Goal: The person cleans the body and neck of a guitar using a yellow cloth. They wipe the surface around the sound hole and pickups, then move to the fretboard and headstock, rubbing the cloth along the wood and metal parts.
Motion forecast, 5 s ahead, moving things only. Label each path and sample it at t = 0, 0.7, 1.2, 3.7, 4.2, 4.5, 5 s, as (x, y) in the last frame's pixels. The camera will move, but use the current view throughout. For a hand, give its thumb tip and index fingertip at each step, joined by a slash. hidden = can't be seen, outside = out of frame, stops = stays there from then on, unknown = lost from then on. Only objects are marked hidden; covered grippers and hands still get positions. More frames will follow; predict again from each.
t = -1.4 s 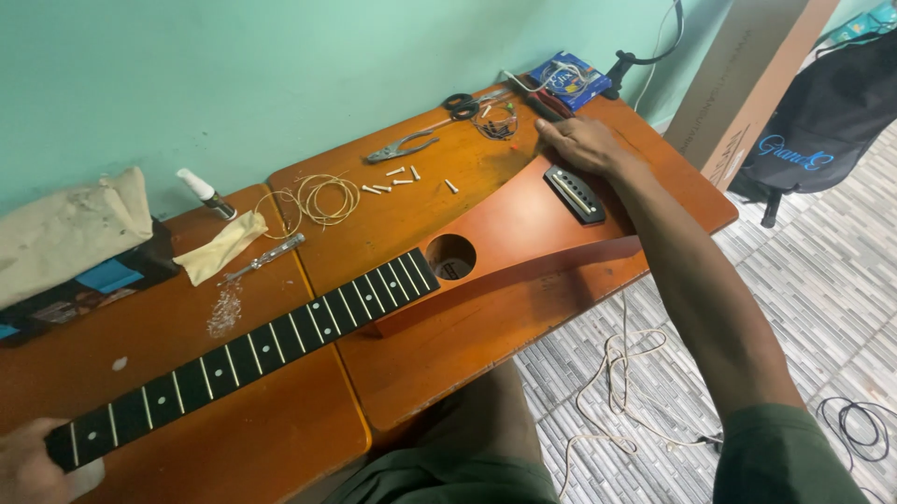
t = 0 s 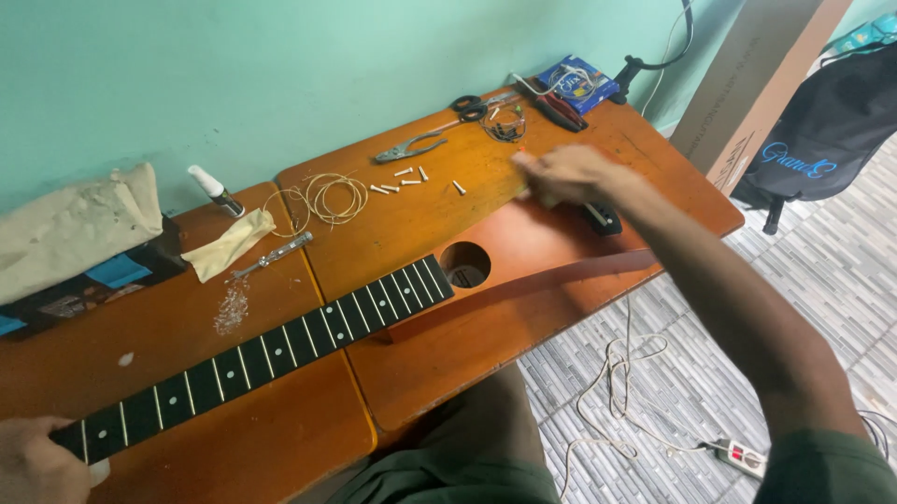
yellow cleaning cloth: (530, 183) (535, 228) (492, 258) (591, 157) (659, 264) (583, 248) (553, 248)
left hand: (86, 435)/(89, 446) (26, 408)/(84, 423) (35, 397)/(76, 419) unknown
right hand: (510, 153)/(548, 209) (520, 274)/(500, 230) (469, 235)/(469, 184) (594, 140)/(602, 163) (678, 260)/(687, 241) (546, 285)/(586, 249) (572, 264)/(568, 230)

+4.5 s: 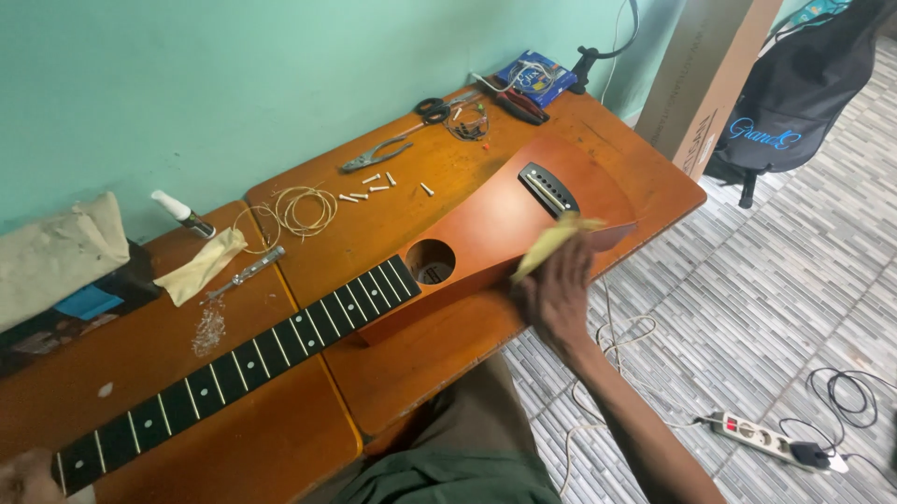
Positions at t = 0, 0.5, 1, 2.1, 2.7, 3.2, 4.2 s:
yellow cleaning cloth: (552, 242) (520, 245) (426, 302) (562, 228) (318, 246) (152, 337) (161, 334)
orange travel guitar with black fretboard: hidden (397, 283) (404, 279) (397, 288) (343, 295) (310, 307) (373, 293)
right hand: (519, 282)/(554, 243) (540, 259)/(532, 226) (431, 298)/(419, 263) (580, 206)/(562, 205) (308, 235)/(322, 232) (150, 330)/(136, 302) (377, 339)/(327, 283)

